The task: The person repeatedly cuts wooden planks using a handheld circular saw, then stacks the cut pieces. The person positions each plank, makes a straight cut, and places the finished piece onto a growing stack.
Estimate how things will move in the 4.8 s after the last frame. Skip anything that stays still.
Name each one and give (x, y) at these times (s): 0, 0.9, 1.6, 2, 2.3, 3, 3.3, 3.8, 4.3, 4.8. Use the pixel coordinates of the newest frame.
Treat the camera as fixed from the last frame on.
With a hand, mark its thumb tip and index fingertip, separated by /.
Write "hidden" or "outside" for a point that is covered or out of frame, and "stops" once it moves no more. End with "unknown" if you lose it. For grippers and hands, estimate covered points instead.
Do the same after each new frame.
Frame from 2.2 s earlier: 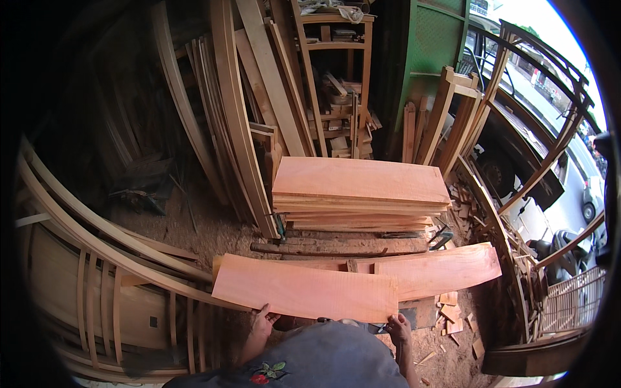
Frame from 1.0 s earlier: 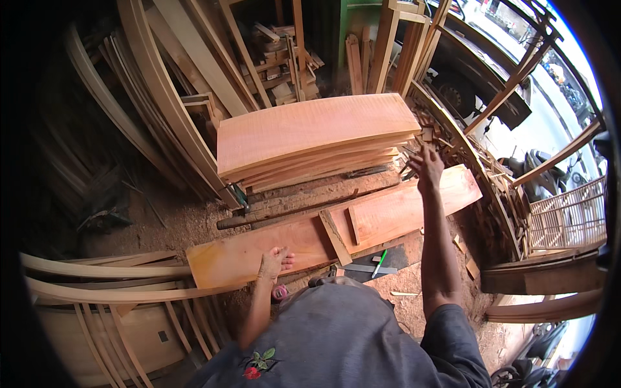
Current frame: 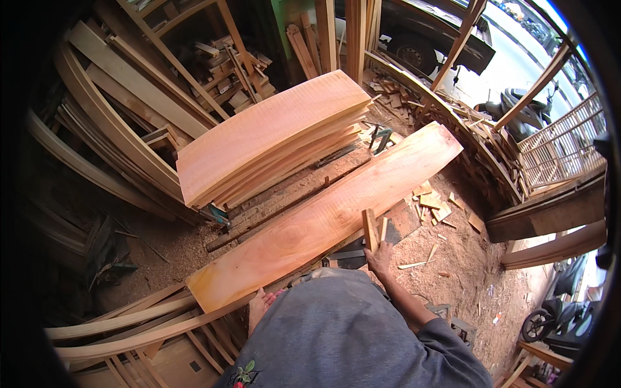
long pinkish wooden plank: (335, 213) (334, 217) (328, 219) (326, 220) (328, 218) (347, 206) (350, 196) (348, 198) (346, 200) (344, 202)
handheld circular saw: hidden hidden hidden hidden hidden (448, 371) (448, 371) (446, 371) (450, 382) (455, 351)
long wooden batten: (370, 231) (391, 244) (338, 247) (334, 251) hidden hidden hidden hidden hidden hidden
short wooden strip: (383, 230) hidden (397, 230) stops
metal try square: (346, 255) (346, 255) (346, 255) (346, 255) (344, 255) (380, 249) stops
left hand: (261, 287)/(268, 293) (253, 278)/(261, 281) (245, 282)/(247, 278) (248, 285)/(248, 279) (259, 279)/(260, 275) (276, 245)/(269, 244) (283, 243)/(266, 221) unknown
right hand: (365, 251)/(377, 244) (385, 256)/(387, 259) (338, 257)/(345, 243) (329, 253)/(338, 240) (347, 259)/(358, 251) (370, 285)/(373, 291) (389, 294)/(394, 295) (425, 371)/(426, 370) (436, 379)/(440, 376) (445, 363)/(454, 354)

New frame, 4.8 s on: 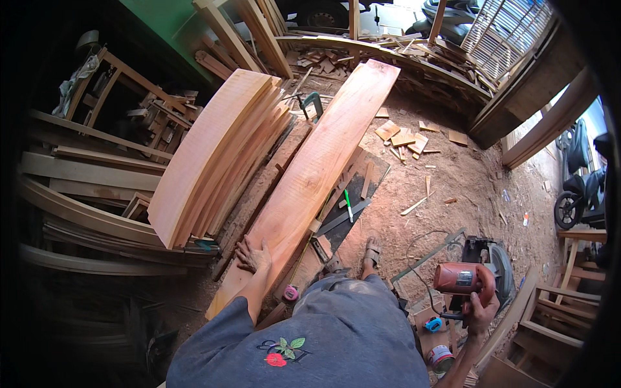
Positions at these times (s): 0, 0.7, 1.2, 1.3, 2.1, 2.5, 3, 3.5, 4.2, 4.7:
long pinkish wooden plank: (309, 179) (300, 185) (304, 170) (305, 169) (314, 163) stops
handheld circular saw: (478, 276) (335, 231) (312, 212) (314, 212) (324, 208) (323, 208) (322, 207) (318, 203) (312, 199) (308, 196)
right hand: (474, 293)/(480, 279) (339, 255)/(342, 243) (294, 240)/(307, 241) (293, 244)/(307, 243) (295, 246)/(311, 245) (295, 246)/(311, 246) (296, 246)/(309, 244) (291, 240)/(307, 242) (284, 236)/(300, 237) (279, 231)/(296, 234)

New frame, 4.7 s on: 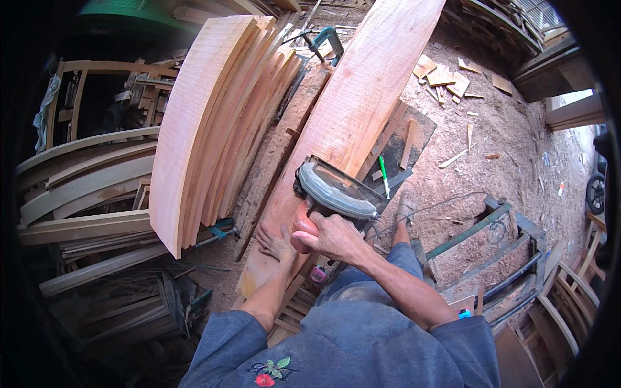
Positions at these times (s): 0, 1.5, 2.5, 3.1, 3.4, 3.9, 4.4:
long pinkish wooden plank: (340, 134) (345, 118) (347, 106) (354, 80) (354, 80) (374, 70) (368, 76)
cut plank with yellow end: hidden hidden hidden (285, 236) (292, 222) (244, 296) (244, 296)
handheld circular saw: (332, 196) (312, 185) (295, 174) (322, 192) (424, 219) (486, 242) (486, 250)
left hand: (285, 224)/(261, 223) (289, 232)/(262, 223) (290, 225)/(264, 226) (291, 222)/(267, 221) (291, 216)/(267, 218) (369, 170)/(353, 136) (362, 156)/(358, 133)
right hand: (297, 235)/(319, 228) (275, 218)/(299, 215) (253, 203)/(278, 201) (302, 232)/(321, 223) (411, 230)/(419, 222) (492, 250)/(485, 230) (488, 249)/(479, 253)

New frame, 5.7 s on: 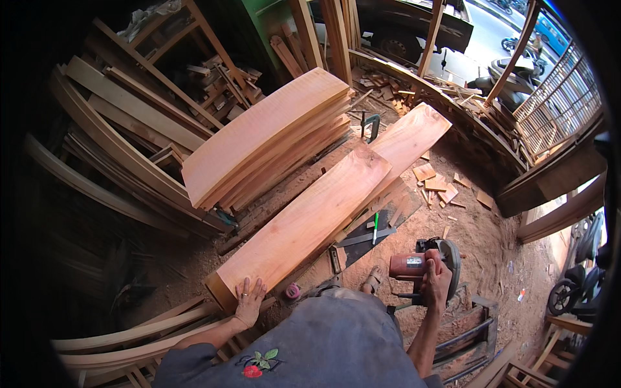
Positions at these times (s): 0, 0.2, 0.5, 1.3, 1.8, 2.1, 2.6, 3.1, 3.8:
long pinkish wooden plank: (303, 221) (307, 222) (306, 216) (314, 218) (325, 206) (329, 200) (331, 201) hidden hidden
handheld circular saw: (429, 266) (417, 267) (414, 273) (412, 284) (385, 238) (373, 216) stops
left hand: (258, 303)/(265, 286) (256, 304)/(260, 288) (294, 248)/(282, 231) (321, 254)/(319, 227) (303, 219)/(276, 216) (300, 220)/(274, 218) (295, 220)/(270, 219) unknown
right hand: (430, 259)/(425, 262) (421, 259)/(417, 260) (413, 265)/(410, 264) (410, 279)/(410, 276) (379, 242)/(377, 249) (348, 226)/(353, 230) stops

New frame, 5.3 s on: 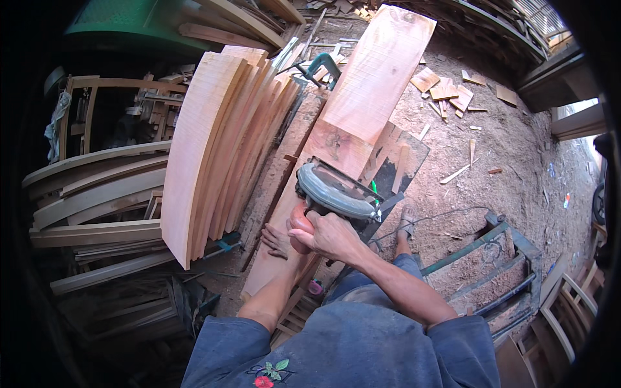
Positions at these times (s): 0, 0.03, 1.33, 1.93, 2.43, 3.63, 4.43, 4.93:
long pinkish wooden plank: hidden hidden hidden hidden (286, 246) hidden hidden (297, 221)
handheld circular saw: (332, 197) (332, 197) (309, 178) (296, 174) (269, 187) (528, 369) (511, 340) (499, 357)
right hand: (294, 232)/(316, 228) (293, 231)/(315, 227) (273, 213)/(297, 211) (261, 204)/(286, 201) (257, 200)/(279, 195) (506, 311)/(512, 309) (480, 306)/(483, 304) (424, 226)/(432, 223)

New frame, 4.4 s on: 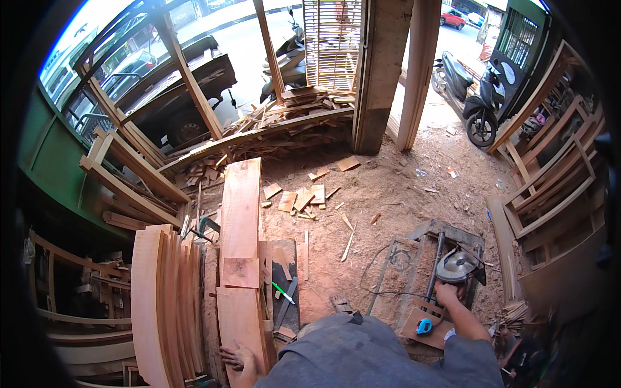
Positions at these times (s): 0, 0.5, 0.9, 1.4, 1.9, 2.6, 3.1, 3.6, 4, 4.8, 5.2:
long pinkish wooden plank: hidden (253, 344) (257, 348) (259, 351) (255, 344) (264, 345) (261, 340) (265, 335) (211, 321) (157, 302) (160, 305)
cut plank with yellow end: hidden hidden outside outside outside outside outside outside outside outside (254, 369)
handheld circular saw: (456, 272) (420, 280) (420, 280) (420, 280) hidden hidden hidden hidden hidden hidden hidden
square wood offcut with knot: (241, 273) (241, 273) (254, 271) (300, 191) (320, 180) stops
right hand: (439, 294)/(440, 292) (330, 289)/(337, 284) (262, 268)/(270, 269) (297, 196)/(299, 206) outside (243, 276)/(252, 270) (256, 272)/(259, 271) (283, 257)/(281, 257) (272, 236)/(263, 236) (157, 223)/(161, 217) (247, 294)/(253, 291)

